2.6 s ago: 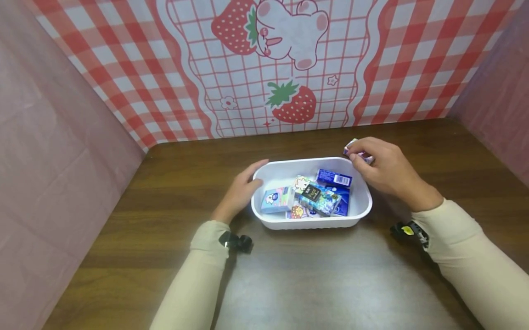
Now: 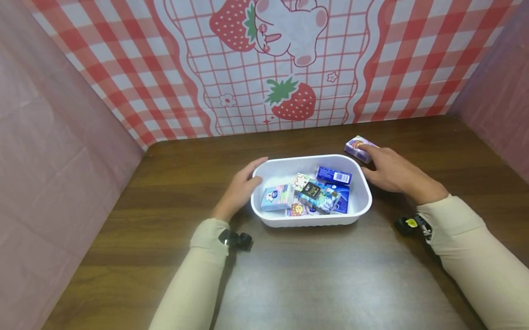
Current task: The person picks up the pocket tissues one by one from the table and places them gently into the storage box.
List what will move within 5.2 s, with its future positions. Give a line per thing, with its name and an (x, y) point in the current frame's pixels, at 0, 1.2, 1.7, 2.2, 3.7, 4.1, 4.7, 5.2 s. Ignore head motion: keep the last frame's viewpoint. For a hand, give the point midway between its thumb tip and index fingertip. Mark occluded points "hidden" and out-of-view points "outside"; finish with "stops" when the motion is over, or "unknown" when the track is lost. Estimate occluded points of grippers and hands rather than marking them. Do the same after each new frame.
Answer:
purple cartoon tissue pack: (361, 148) (363, 153) (363, 155) stops

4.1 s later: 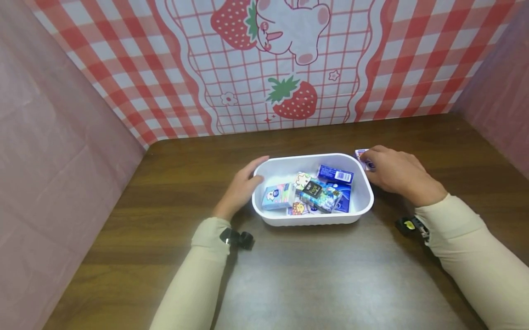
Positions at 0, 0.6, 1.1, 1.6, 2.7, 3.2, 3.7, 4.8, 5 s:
purple cartoon tissue pack: (367, 158) (367, 158) (366, 158) (364, 156) (365, 154) (365, 152) (364, 150) (354, 150) (353, 149)
right hand: (363, 167) (363, 166) (363, 164) (362, 160) (367, 155) (370, 151) (371, 147) (363, 146) (362, 145)

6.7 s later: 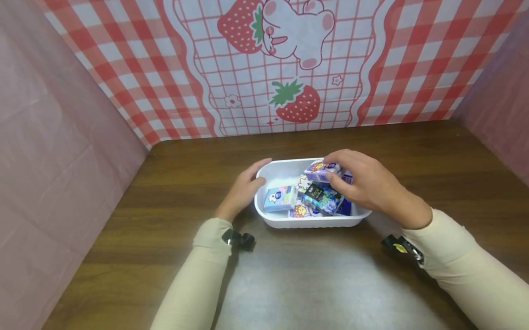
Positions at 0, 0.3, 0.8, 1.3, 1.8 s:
purple cartoon tissue pack: (322, 171) (321, 172) (316, 176) (312, 178) (307, 177)
right hand: (329, 171) (328, 172) (322, 177) (319, 179) (320, 174)

